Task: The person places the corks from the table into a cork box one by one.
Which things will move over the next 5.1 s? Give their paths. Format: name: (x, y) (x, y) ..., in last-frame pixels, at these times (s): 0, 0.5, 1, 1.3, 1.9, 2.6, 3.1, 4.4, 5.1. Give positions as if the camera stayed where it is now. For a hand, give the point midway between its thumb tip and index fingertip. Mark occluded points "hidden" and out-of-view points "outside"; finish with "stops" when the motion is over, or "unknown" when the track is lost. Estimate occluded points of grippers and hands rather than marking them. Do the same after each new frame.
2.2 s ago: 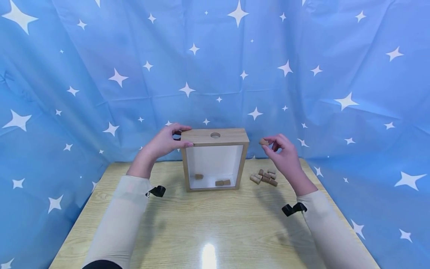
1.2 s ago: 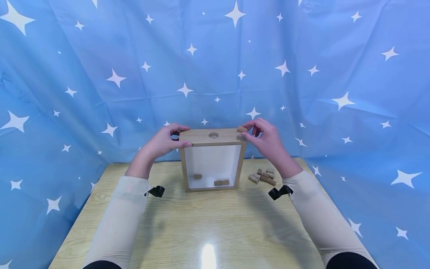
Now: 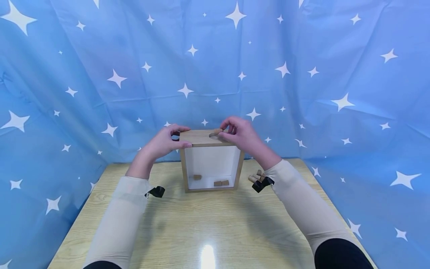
brown cork: (218, 132) (213, 134) (212, 135) (198, 178) stops
right hand: (225, 132) (221, 133) (219, 134) (220, 134) (237, 134) (265, 147) (273, 160) (276, 182) (275, 183)

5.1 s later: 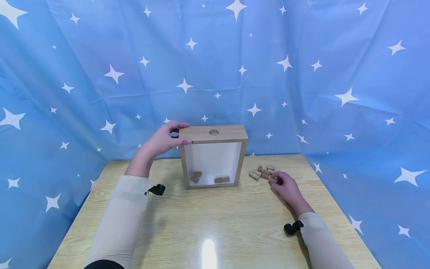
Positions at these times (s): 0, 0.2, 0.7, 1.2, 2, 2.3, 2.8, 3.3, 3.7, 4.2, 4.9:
brown cork: (273, 180) (273, 180) (272, 175) (269, 168) (267, 154) (267, 150) (268, 139) (262, 133) (253, 127) (234, 127) (217, 130)
right hand: (276, 180) (277, 180) (276, 175) (274, 168) (272, 155) (272, 151) (274, 142) (269, 135) (260, 128) (242, 127) (224, 129)

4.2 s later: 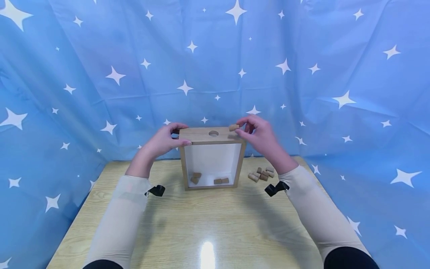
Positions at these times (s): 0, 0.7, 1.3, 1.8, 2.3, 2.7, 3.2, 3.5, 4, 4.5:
brown cork: (234, 128) (217, 131) (214, 133) (211, 180) stops
right hand: (241, 128) (224, 130) (219, 131) (220, 131) (229, 131) (238, 131) (258, 135) (264, 144) (263, 160) (259, 172)

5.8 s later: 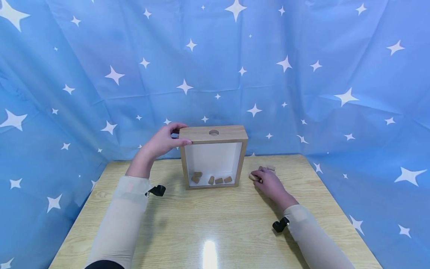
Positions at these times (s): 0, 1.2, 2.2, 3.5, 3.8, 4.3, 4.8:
pale tan cork: (254, 178) (252, 181) (255, 157) (264, 133) (263, 128) (248, 125) (230, 126)
right hand: (258, 178) (255, 181) (258, 156) (268, 132) (267, 127) (251, 123) (235, 123)

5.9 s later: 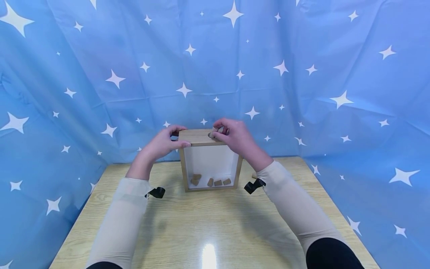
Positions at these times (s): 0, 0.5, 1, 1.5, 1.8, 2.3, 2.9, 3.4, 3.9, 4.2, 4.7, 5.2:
pale tan cork: (214, 133) (202, 175) stops
right hand: (218, 131) (219, 133) (227, 134) (248, 138) (258, 144) (266, 157) (269, 170) (268, 178) stops

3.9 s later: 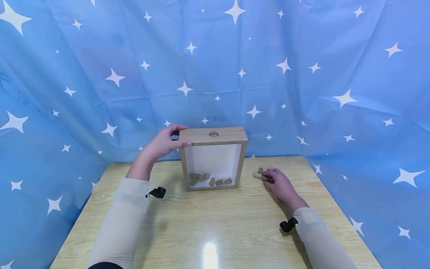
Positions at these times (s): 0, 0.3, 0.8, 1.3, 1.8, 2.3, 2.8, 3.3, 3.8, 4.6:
brown cork: (265, 179) (264, 180) (265, 180) (264, 178) (261, 174) (261, 166) (261, 156) (261, 150) (260, 141) (244, 131)
right hand: (268, 179) (268, 179) (268, 180) (268, 178) (266, 175) (265, 167) (267, 158) (267, 152) (266, 143) (251, 133)

